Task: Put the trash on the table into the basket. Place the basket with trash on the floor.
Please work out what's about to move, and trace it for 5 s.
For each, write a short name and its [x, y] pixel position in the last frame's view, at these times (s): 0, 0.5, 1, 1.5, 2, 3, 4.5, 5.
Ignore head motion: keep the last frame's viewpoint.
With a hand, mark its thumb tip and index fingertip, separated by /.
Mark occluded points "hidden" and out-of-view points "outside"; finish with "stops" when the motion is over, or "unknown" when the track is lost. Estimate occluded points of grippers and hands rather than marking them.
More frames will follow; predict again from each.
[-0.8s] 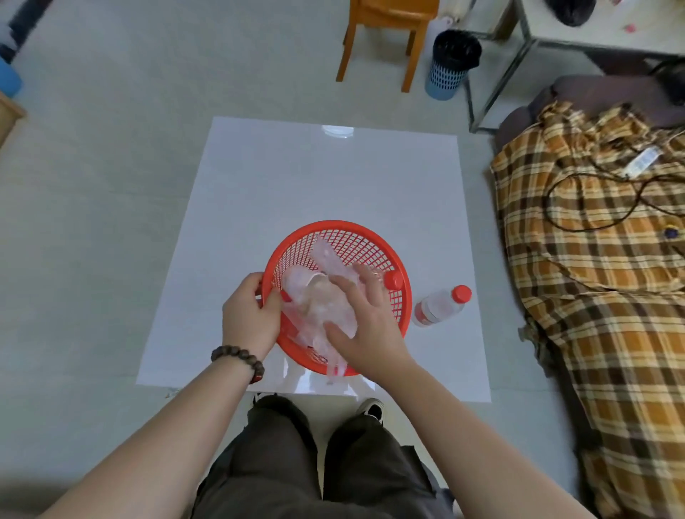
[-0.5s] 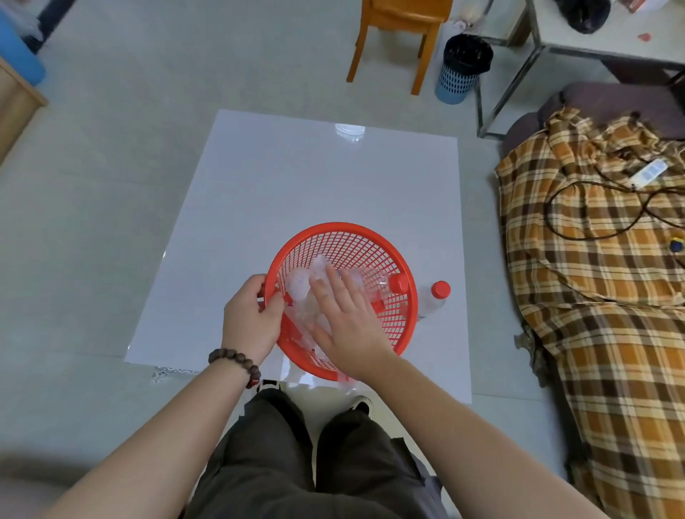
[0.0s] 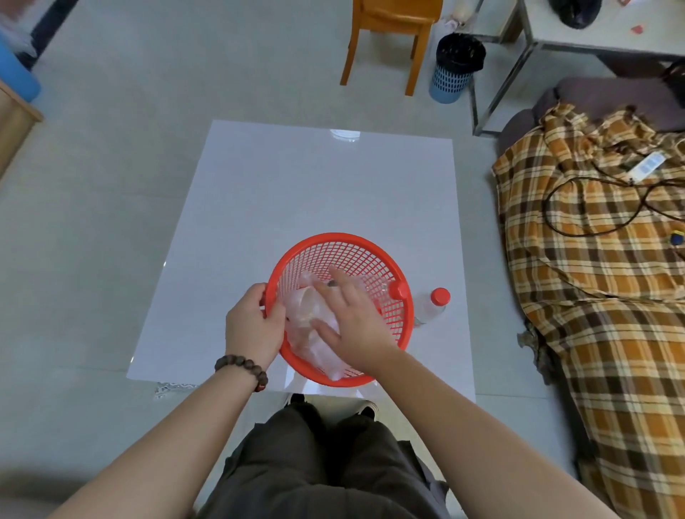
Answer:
red plastic basket: [338, 309] [314, 291] [326, 277] [358, 276] [344, 261] [399, 293] [671, 288] [646, 165]
clear bottle with red cap and label: [430, 306] [430, 306] [430, 214] [367, 241] [350, 248] [406, 297] outside [671, 156]
crumpled translucent plastic bag: [314, 326] [310, 314] [323, 297] [346, 294] [340, 294] [371, 318] [652, 312] [635, 188]
left hand: [280, 292]/[283, 290] [267, 276]/[265, 280] [282, 258]/[279, 262] [299, 257]/[307, 250] [287, 252]/[290, 250] [346, 250]/[349, 251] [619, 257]/[621, 267] [596, 145]/[600, 150]
right hand: [313, 315]/[315, 276] [422, 309]/[424, 283] [482, 233]/[478, 217] [423, 239]/[417, 225] [382, 248]/[406, 200] [477, 298]/[475, 292] outside outside

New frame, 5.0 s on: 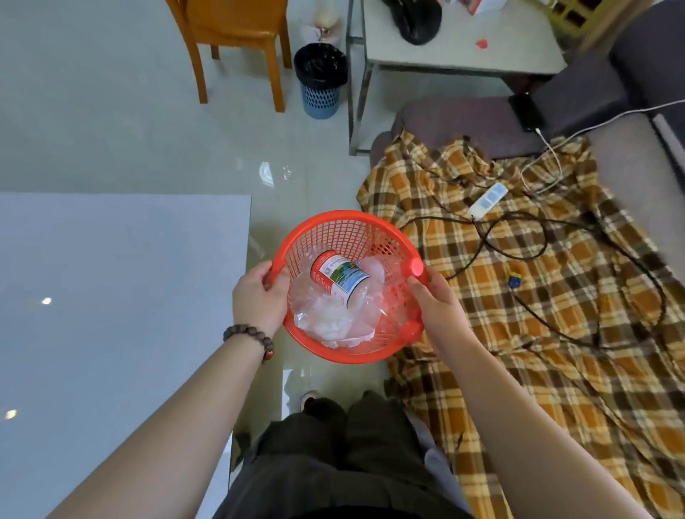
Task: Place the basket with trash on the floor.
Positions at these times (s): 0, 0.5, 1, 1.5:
red plastic basket: [347, 287] [359, 131] [342, 61] [313, 43]
clear bottle with red cap and label: [353, 287] [363, 131] [347, 60] [315, 42]
crumpled translucent plastic bag: [331, 320] [351, 155] [335, 79] [303, 54]
left hand: [284, 265]/[292, 270] [308, 120]/[314, 118] [300, 48]/[294, 53] [280, 29]/[282, 37]
right hand: [407, 277]/[407, 264] [398, 114]/[397, 116] [378, 46]/[378, 53] [340, 39]/[345, 42]

